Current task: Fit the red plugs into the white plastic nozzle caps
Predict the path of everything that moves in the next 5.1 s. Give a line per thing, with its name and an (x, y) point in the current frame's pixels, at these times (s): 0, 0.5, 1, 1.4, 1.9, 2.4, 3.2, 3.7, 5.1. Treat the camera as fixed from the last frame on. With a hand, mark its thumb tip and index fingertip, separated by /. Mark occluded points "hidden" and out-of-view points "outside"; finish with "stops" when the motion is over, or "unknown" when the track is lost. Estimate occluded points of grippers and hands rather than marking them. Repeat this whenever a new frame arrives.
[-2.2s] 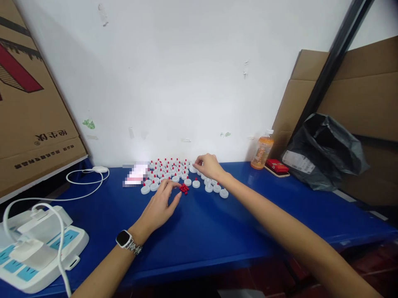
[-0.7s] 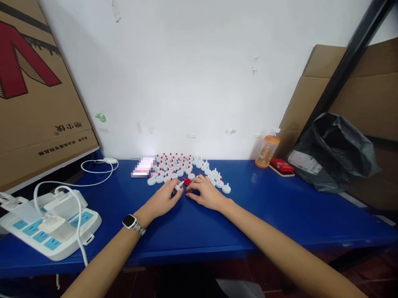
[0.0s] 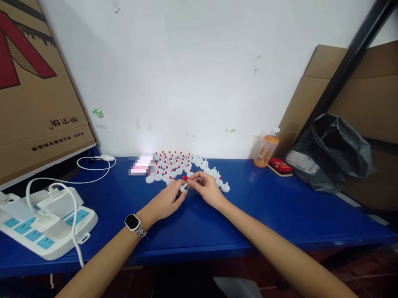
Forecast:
white nozzle cap: (183, 188) (189, 183) (199, 164) (197, 159) hidden hidden hidden hidden hidden
white nozzle cap: hidden hidden hidden hidden (191, 159) (180, 179) (184, 181) (186, 182) (198, 175)
left hand: (188, 191)/(188, 190) (192, 188)/(191, 171) (189, 181)/(192, 176) (187, 183)/(190, 184) (185, 178)/(185, 170) (184, 181)/(186, 177) (187, 185)/(190, 181) (189, 186)/(191, 178) (182, 191)/(183, 191)
right hand: (188, 181)/(189, 182) (191, 174)/(192, 179) (198, 159)/(198, 161) (196, 155)/(196, 156) (193, 155)/(192, 157) (191, 181)/(192, 182) (189, 176)/(188, 176) (190, 175)/(189, 177) (195, 168)/(194, 170)

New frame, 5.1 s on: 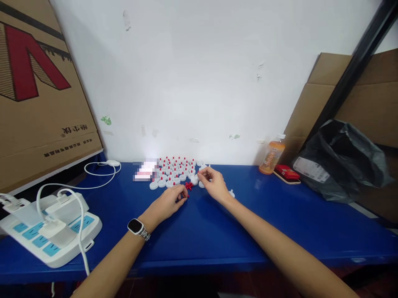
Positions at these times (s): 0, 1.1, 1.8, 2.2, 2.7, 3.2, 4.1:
white nozzle cap: (202, 181) (215, 188) hidden hidden hidden hidden hidden
left hand: (186, 198)/(187, 198) (186, 193)/(184, 195) (196, 192)/(193, 192) (185, 188)/(186, 190) (187, 196)/(185, 195) (193, 196)/(191, 197) (193, 196)/(192, 186)
right hand: (199, 175)/(198, 177) (215, 179)/(213, 180) (213, 185)/(213, 187) (199, 185)/(197, 186) (197, 189)/(197, 191) (191, 184)/(191, 186) (189, 185)/(195, 191)

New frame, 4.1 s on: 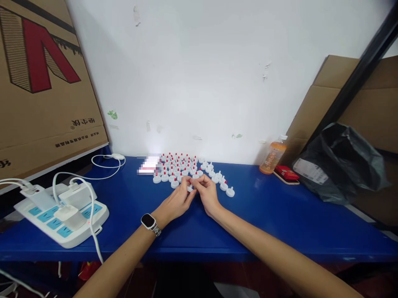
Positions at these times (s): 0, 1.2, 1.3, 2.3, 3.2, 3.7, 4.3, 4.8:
white nozzle cap: (191, 187) (225, 185) (230, 191) (223, 185) stops
white nozzle cap: hidden hidden hidden (192, 192) (190, 191) (195, 191) (209, 182) (209, 182)
white nozzle cap: hidden hidden hidden hidden hidden hidden (216, 177) (191, 178)
left hand: (196, 190)/(195, 181) (204, 186)/(198, 193) (211, 188)/(205, 194) (189, 194)/(187, 197) (192, 192)/(191, 187) (193, 196)/(191, 177) (200, 182)/(202, 179) (194, 182)/(196, 173)
right hand: (193, 179)/(197, 185) (229, 185)/(229, 182) (231, 187)/(232, 183) (193, 184)/(192, 184) (189, 182)/(191, 187) (192, 185)/(194, 186) (216, 173)/(218, 175) (195, 177)/(195, 178)

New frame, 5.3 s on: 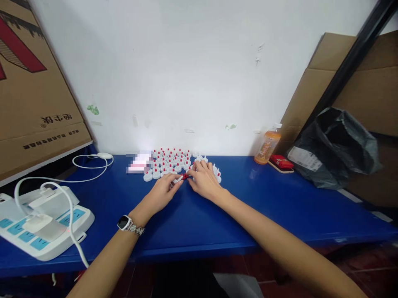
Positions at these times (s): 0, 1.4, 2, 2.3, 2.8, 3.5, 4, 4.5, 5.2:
white nozzle cap: (178, 179) (182, 189) (195, 153) (191, 157) hidden hidden hidden hidden hidden
white nozzle cap: hidden hidden hidden hidden (195, 155) (180, 179) (177, 187) (181, 184) (183, 183)
left hand: (183, 181)/(183, 178) (187, 190)/(185, 172) (191, 184)/(190, 187) (188, 186)/(187, 191) (189, 187)/(188, 192) (184, 184)/(183, 178) (181, 190)/(178, 193) (187, 187)/(181, 191) (188, 187)/(186, 187)
right hand: (190, 178)/(189, 176) (181, 181)/(183, 188) (198, 149)/(197, 150) (194, 154)/(191, 155) (194, 154)/(196, 153) (186, 169)/(183, 171) (185, 178)/(186, 178) (184, 173)/(182, 174) (185, 173)/(189, 177)

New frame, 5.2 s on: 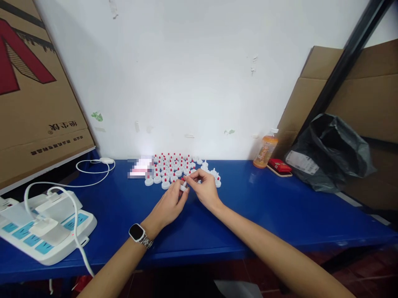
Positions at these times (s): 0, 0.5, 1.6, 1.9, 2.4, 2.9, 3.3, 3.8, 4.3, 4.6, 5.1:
white nozzle cap: hidden hidden hidden (198, 160) (183, 173) (173, 177) (176, 176) (179, 179) (182, 182) (183, 183) (184, 184)
small red plug: hidden hidden hidden hidden hidden hidden hidden (193, 191) (196, 188) (197, 186) (197, 178)
left hand: (189, 190)/(187, 191) (188, 190)/(188, 183) (185, 177)/(187, 177) (185, 177)/(188, 177) (186, 177)/(186, 168) (177, 178)/(177, 176) (179, 179)/(180, 177) (183, 182)/(184, 179) (185, 185)/(186, 182) (186, 186)/(188, 182) (188, 187)/(190, 182)
right hand: (186, 177)/(189, 181) (185, 177)/(188, 181) (196, 153)/(197, 157) (196, 156)/(197, 156) (186, 168)/(186, 170) (182, 185)/(184, 183) (183, 185)/(186, 184) (192, 191)/(193, 187) (197, 190)/(196, 190) (197, 188)/(196, 185) (197, 180)/(196, 180)

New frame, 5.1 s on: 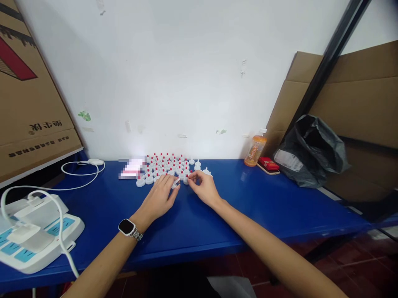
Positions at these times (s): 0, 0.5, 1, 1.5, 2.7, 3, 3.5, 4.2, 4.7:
white nozzle cap: (176, 185) (184, 179) (188, 175) (191, 164) hidden hidden hidden hidden hidden
white nozzle cap: hidden hidden hidden hidden (181, 162) (169, 173) (166, 179) (172, 181) (176, 183)
left hand: (180, 187)/(182, 183) (187, 186)/(186, 170) (191, 178)/(189, 161) (184, 181)/(188, 178) (178, 175)/(177, 163) (170, 177)/(172, 170) (171, 181)/(173, 176) (176, 185)/(178, 174) (179, 188)/(179, 173)
right hand: (189, 180)/(188, 180) (186, 175)/(188, 176) (190, 169)/(192, 172) (192, 160)/(190, 160) (183, 158)/(184, 161) (176, 174)/(174, 173) (178, 181)/(179, 181) (177, 178)/(178, 176) (177, 175)/(179, 176)

